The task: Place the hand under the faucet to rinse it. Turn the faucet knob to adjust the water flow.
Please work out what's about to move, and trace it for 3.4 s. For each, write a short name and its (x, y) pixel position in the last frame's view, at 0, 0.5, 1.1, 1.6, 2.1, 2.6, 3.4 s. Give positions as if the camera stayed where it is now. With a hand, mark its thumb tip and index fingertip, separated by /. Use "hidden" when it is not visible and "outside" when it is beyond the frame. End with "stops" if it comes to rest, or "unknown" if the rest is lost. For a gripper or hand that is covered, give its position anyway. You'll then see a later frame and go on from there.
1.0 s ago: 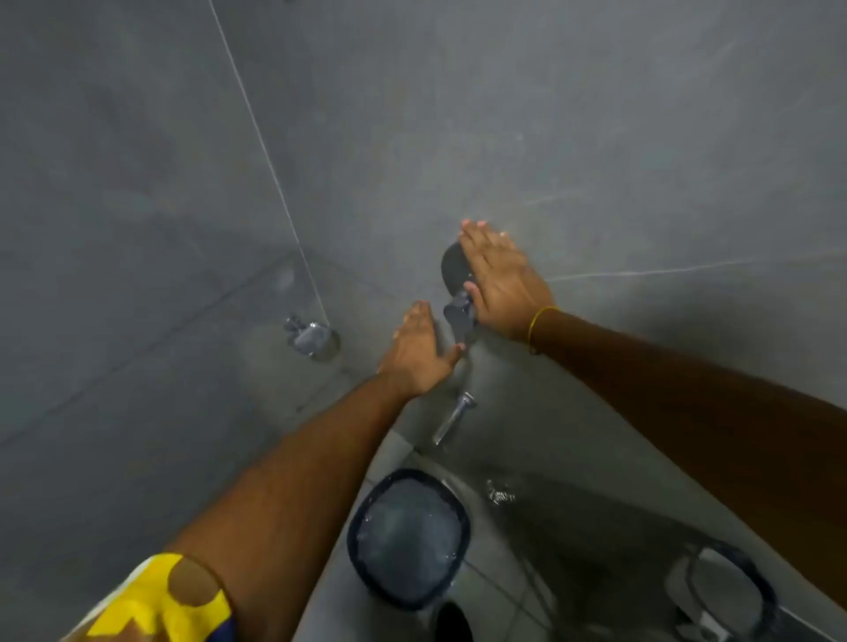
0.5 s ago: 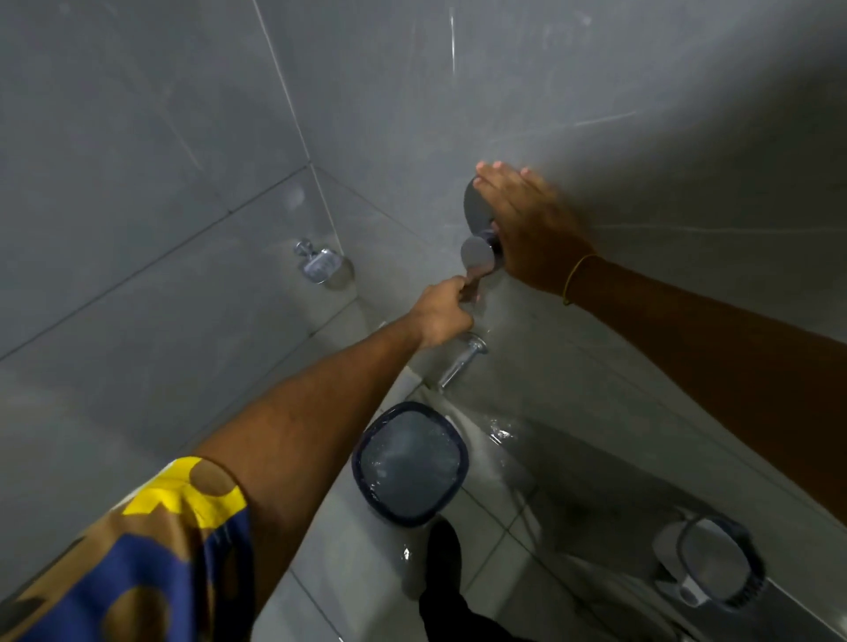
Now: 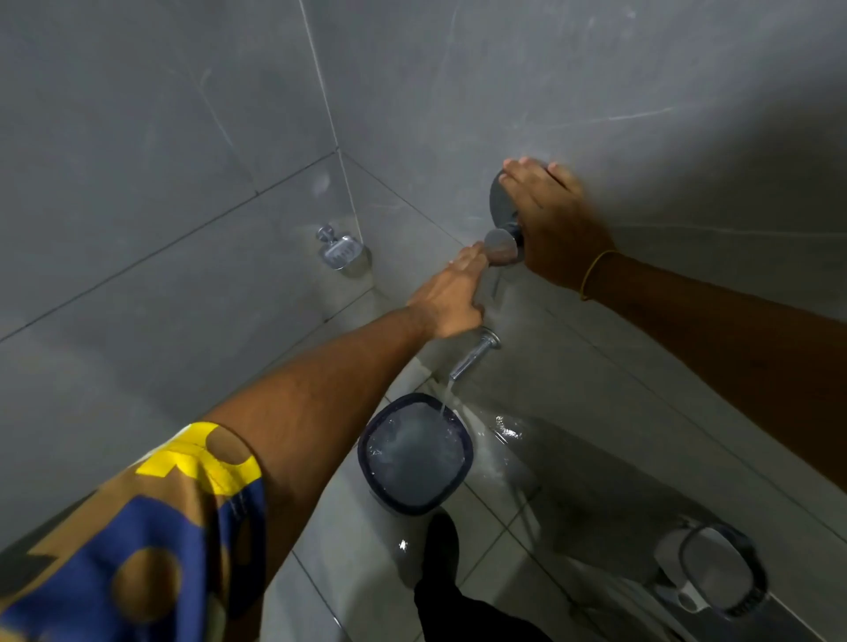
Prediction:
left hand: (475, 314)/(485, 258) (492, 308)/(485, 250) (487, 309)/(482, 253) (487, 313)/(482, 254) (489, 312)/(481, 254) (491, 315)/(481, 257) (480, 332)/(474, 270)
right hand: (520, 222)/(510, 174) (525, 217)/(509, 175) (531, 211)/(517, 181) (540, 198)/(545, 202) (553, 214)/(553, 210) (565, 211)/(558, 207) (541, 245)/(562, 253)

